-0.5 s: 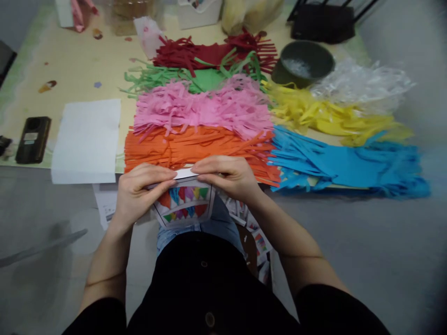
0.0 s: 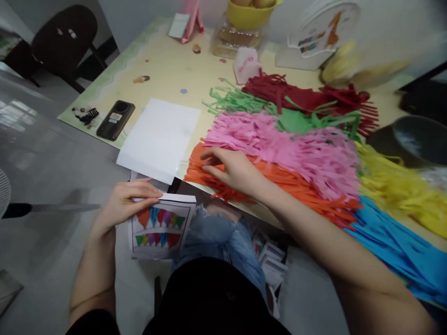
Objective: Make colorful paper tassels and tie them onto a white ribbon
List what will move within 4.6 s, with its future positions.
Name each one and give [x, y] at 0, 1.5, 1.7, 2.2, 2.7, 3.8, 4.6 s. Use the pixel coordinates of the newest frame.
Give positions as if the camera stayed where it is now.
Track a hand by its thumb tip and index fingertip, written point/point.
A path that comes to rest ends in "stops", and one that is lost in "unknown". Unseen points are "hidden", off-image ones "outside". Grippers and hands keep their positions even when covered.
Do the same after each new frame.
paper sheet printed with colorful bunting: [161, 227] [153, 191] stops
left hand: [158, 202]/[161, 203] [155, 163]/[157, 164] stops
right hand: [207, 168]/[200, 162] [141, 126]/[130, 124] [141, 127]/[130, 124] [138, 127]/[129, 127] [135, 126]/[128, 127] [132, 124]/[127, 126] [136, 126]/[129, 126]

